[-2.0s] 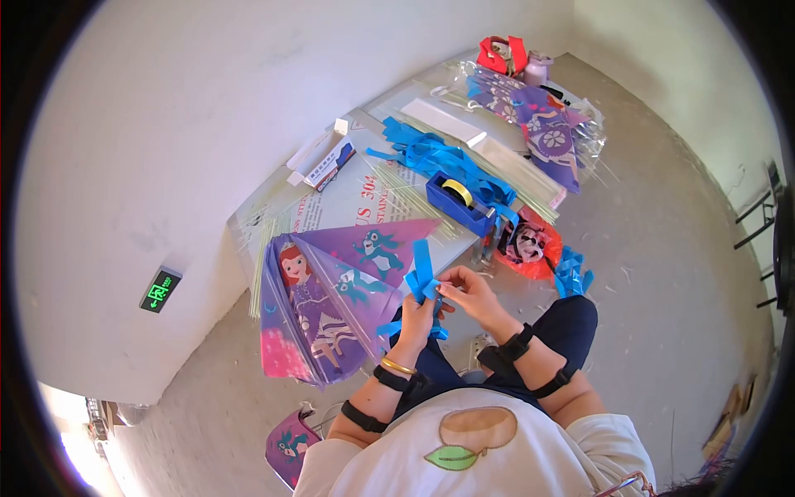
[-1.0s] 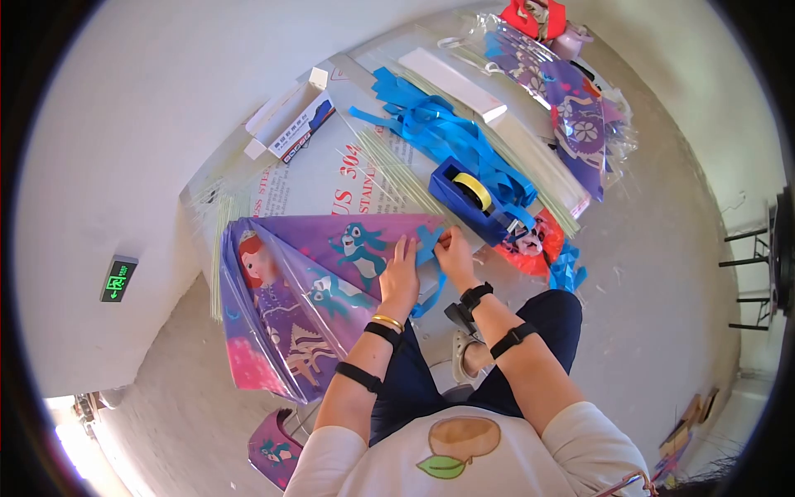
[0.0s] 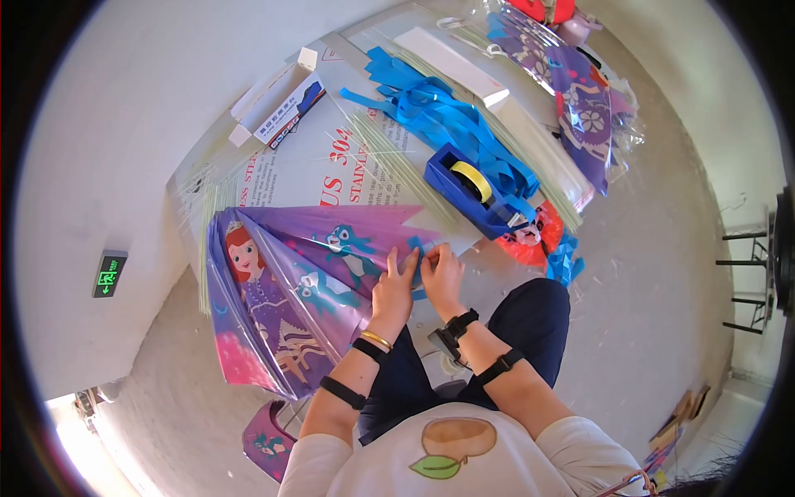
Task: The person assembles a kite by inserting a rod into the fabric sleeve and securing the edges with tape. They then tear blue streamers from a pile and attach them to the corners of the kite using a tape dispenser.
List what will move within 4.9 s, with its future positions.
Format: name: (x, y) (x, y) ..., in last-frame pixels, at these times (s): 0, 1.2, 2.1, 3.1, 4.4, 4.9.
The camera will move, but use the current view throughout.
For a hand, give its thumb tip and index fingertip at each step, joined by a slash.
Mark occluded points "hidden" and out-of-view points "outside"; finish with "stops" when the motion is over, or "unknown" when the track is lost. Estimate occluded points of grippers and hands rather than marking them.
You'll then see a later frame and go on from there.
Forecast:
single blue streamer: (417, 258) (426, 270) (430, 275) (428, 276) (423, 289) (426, 285)
right hand: (426, 259)/(432, 256) (461, 255)/(468, 252) (519, 218)/(523, 224) (516, 231)/(513, 232) (427, 242)/(415, 245) (427, 236)/(420, 243)

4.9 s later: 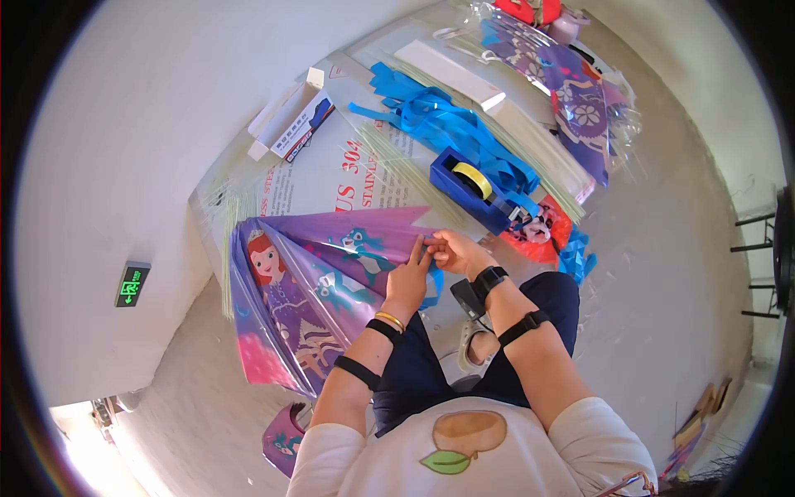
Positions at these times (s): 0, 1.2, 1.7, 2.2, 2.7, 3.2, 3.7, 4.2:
small bunch of blue streamers: hidden hidden hidden (408, 341) (401, 362) (418, 368) (392, 350) (420, 331)
single blue streamer: hidden hidden hidden hidden hidden hidden (455, 338) (437, 267)
left hand: (417, 275)/(427, 251) (414, 278)/(428, 250) (414, 277)/(423, 253) (412, 344)/(427, 345) (392, 342)/(419, 339) (432, 358)/(441, 364) (375, 330)/(400, 318) (412, 312)/(400, 321)
right hand: (434, 233)/(429, 241) (440, 238)/(431, 226) (436, 234)/(439, 228) (420, 238)/(427, 232) (447, 327)/(439, 323) (442, 354)/(442, 348) (473, 313)/(468, 307) (437, 266)/(439, 268)

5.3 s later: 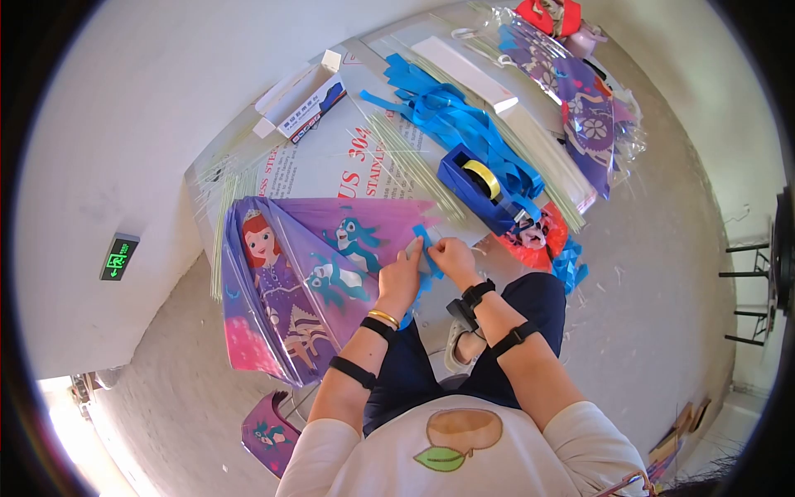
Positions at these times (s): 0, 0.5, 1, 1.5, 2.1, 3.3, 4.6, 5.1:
right hand: (429, 249)/(436, 253) (449, 255)/(461, 255) (523, 209)/(524, 206) (530, 217)/(533, 219) (542, 237)/(536, 239) (526, 230)/(525, 230) (434, 228)/(420, 232) (434, 224)/(422, 229)

